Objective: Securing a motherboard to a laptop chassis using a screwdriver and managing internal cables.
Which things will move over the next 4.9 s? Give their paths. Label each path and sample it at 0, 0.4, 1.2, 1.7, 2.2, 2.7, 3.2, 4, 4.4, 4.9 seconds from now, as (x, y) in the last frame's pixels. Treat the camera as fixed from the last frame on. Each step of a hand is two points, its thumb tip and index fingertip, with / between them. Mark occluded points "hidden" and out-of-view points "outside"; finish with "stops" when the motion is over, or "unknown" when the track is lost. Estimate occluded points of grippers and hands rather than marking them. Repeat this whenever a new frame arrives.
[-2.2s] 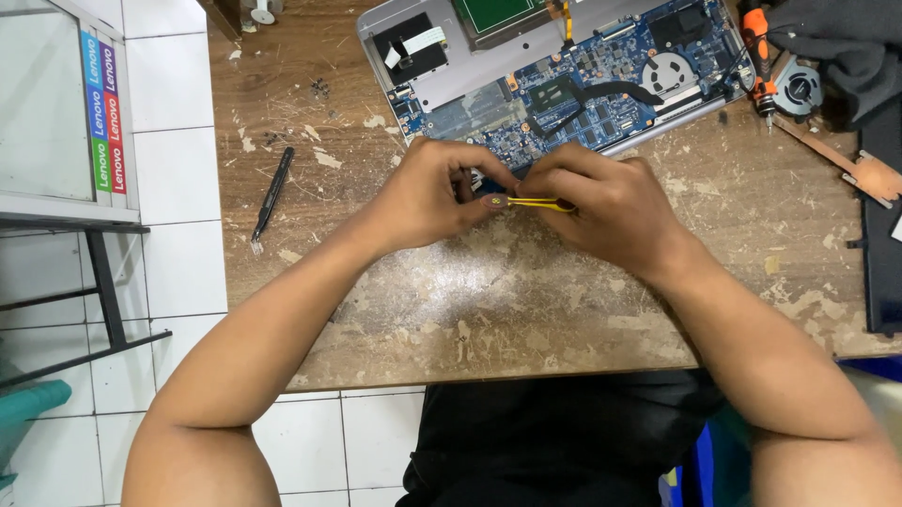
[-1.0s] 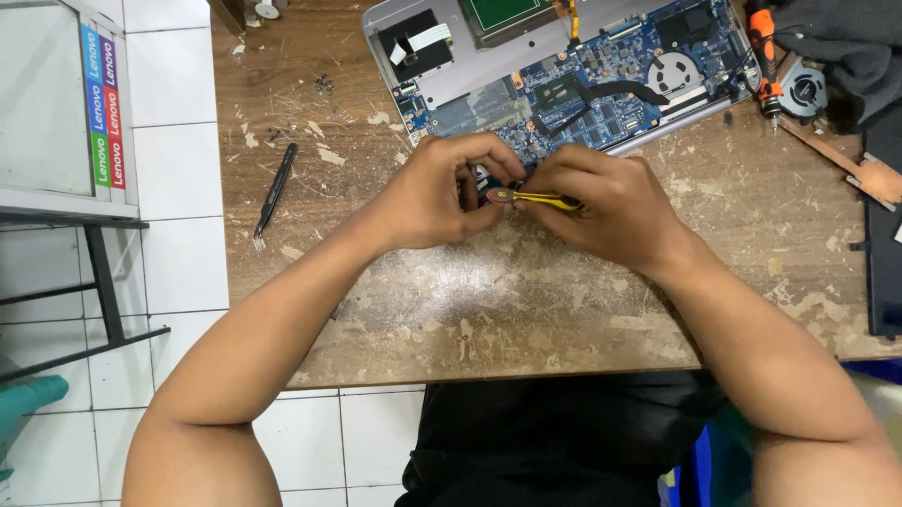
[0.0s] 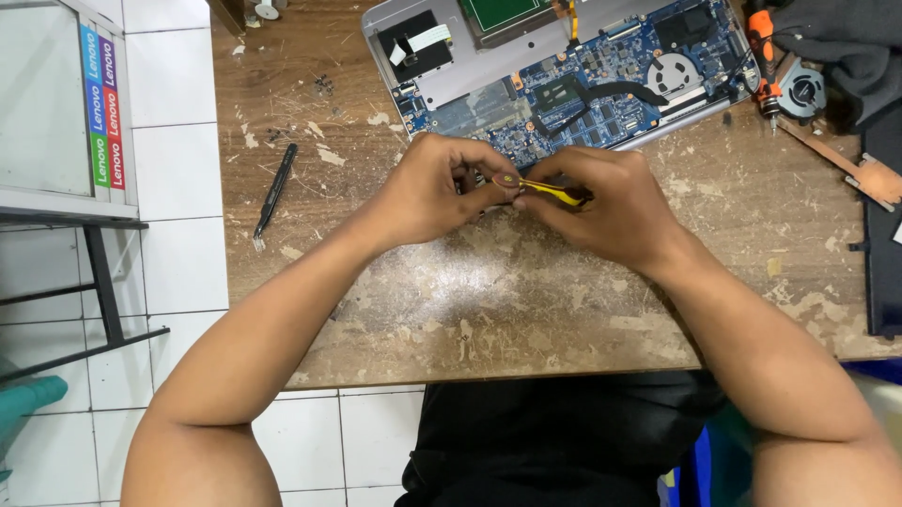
small yellow-handled brush: (548, 190) (551, 171) (545, 174) (552, 160) (540, 209) (535, 214) (531, 215) (556, 172) (536, 196) (538, 195)
black laptop cable with connector: (479, 180) (506, 189) (506, 190) (501, 191) (491, 199) (491, 203) (491, 203) (493, 183) stops
left hand: (510, 193)/(521, 179) (500, 186)/(509, 182) (505, 207)/(509, 185) (497, 189)/(505, 185) (490, 195)/(502, 192) (489, 202)/(497, 199) (488, 201)/(494, 198) (490, 189)/(509, 176) (485, 175)/(502, 171) (486, 174)/(502, 170)
right hand: (522, 199)/(527, 183) (520, 215)/(523, 203) (516, 217)/(523, 210) (547, 172)/(532, 198) (532, 211)/(530, 216) (524, 214)/(523, 218) (524, 217)/(522, 218) (538, 177)/(539, 179) (525, 200)/(529, 200) (524, 196)/(528, 197)

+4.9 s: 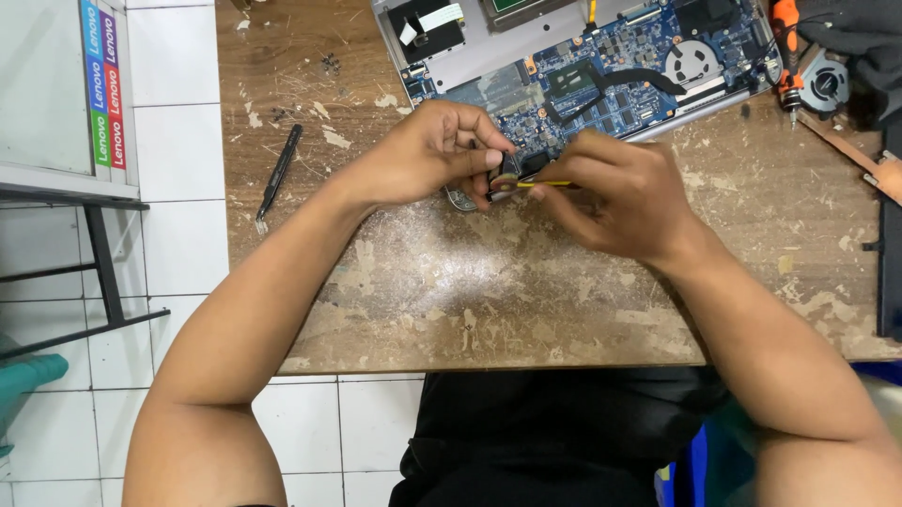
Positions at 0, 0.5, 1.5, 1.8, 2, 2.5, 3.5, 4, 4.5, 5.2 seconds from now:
small yellow-handled brush: (550, 183) (546, 190) (584, 166) (585, 175) (574, 171) (580, 187) (549, 167) (559, 169) (561, 180) (547, 170)
black laptop cable with connector: (506, 166) (505, 166) (511, 184) (513, 182) (514, 182) (512, 175) (503, 175) (512, 171) stops
left hand: (497, 160)/(513, 156) (500, 163)/(513, 158) (516, 210)/(513, 134) (516, 208)/(510, 135) (514, 206)/(510, 136) (510, 180)/(521, 145) (497, 199)/(516, 177) (508, 183)/(530, 124) (508, 187)/(530, 129) (498, 187)/(526, 111)
right hand: (535, 184)/(539, 185) (537, 186)/(542, 188) (570, 175)/(566, 180) (577, 178)/(569, 184) (563, 178)/(554, 181) (569, 200)/(565, 199) (546, 169)/(549, 168) (547, 178)/(549, 171) (552, 189)/(555, 190) (541, 175)/(544, 179)

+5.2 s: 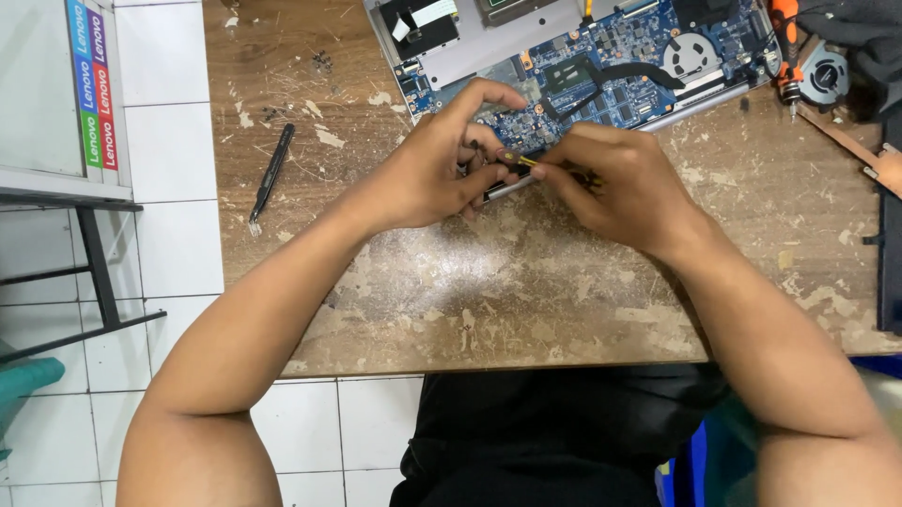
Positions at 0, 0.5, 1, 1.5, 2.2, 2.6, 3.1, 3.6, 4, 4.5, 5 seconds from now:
small yellow-handled brush: (545, 168) (545, 161) (552, 175) (560, 161) (557, 172) (543, 173) (565, 156) (555, 180) (561, 173) (559, 166) (566, 172)
left hand: (497, 186)/(524, 108) (501, 185)/(522, 108) (500, 180)/(517, 116) (498, 171)/(514, 133) (500, 173)/(511, 135) (494, 177)/(516, 133) (499, 179)/(518, 132) (492, 167)/(513, 164) (492, 168)/(513, 168) (503, 179)/(519, 130) (509, 183)/(518, 121)
right hand: (540, 173)/(543, 177) (545, 163)/(547, 171) (547, 174)/(556, 182) (554, 162)/(562, 170) (550, 174)/(555, 179) (538, 173)/(542, 181) (549, 155)/(552, 158) (547, 184)/(544, 186) (546, 172)/(548, 176) (554, 170)/(550, 171) (556, 179)/(553, 180)

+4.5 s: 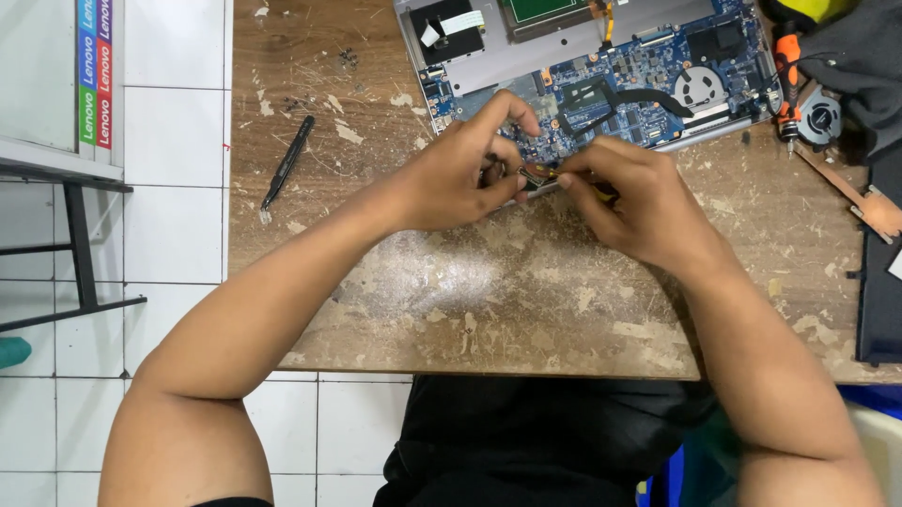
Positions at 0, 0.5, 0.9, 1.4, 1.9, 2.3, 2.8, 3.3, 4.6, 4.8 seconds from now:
left hand: (517, 187)/(537, 141) (522, 192)/(536, 133) (523, 187)/(532, 137) (514, 196)/(537, 140) (515, 197)/(537, 138) (517, 198)/(538, 136) (518, 199)/(542, 137) (522, 192)/(542, 130) (524, 194)/(542, 163) (528, 186)/(544, 166)
right hand: (566, 183)/(562, 184) (567, 192)/(564, 193) (569, 190)/(567, 195) (551, 193)/(555, 196) (552, 188)/(556, 190) (552, 188)/(558, 191) (555, 189)/(561, 195) (557, 193)/(572, 201) (547, 193)/(553, 192) (547, 192)/(556, 189)

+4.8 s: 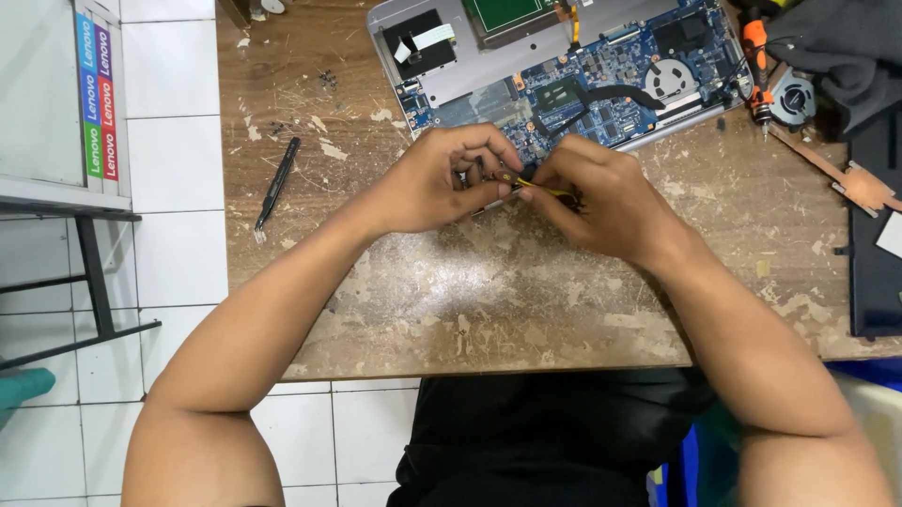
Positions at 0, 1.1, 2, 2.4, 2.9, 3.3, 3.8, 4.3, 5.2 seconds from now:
small yellow-handled brush: (537, 187) (561, 173) (573, 166) (560, 173) (551, 180) (550, 172) (546, 174) (549, 175) (562, 164)
left hand: (506, 188)/(519, 167) (491, 179)/(513, 141) stops
right hand: (527, 191)/(535, 188) (561, 176)/(573, 184) (560, 171)/(583, 184) (552, 178)/(580, 186) (534, 178)/(559, 188) (538, 169)/(559, 179) (537, 171)/(559, 181) (538, 174)/(561, 183) (548, 168)/(573, 176)

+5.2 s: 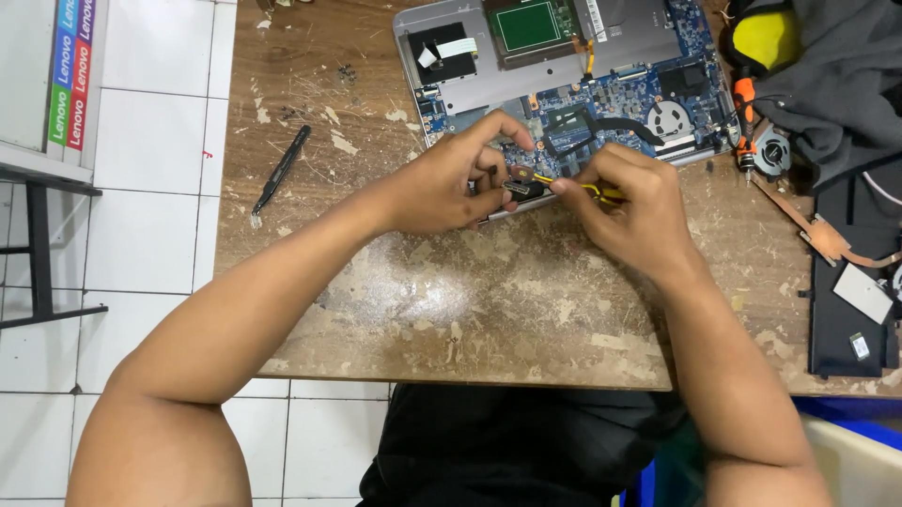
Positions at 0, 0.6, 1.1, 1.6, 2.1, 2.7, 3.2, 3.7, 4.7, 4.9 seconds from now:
small yellow-handled brush: (569, 184) (570, 182) (563, 198) (574, 182) (565, 197) (582, 184) (576, 195) (574, 193) (548, 195) (560, 187)
right hand: (555, 186)/(578, 197) (557, 185)/(582, 199) (556, 194)/(574, 206) (560, 184)/(585, 197) (555, 194)/(576, 208) (568, 185)/(589, 199) (568, 197)/(585, 207) (565, 196)/(584, 205) (537, 192)/(560, 206) (546, 183)/(567, 199)

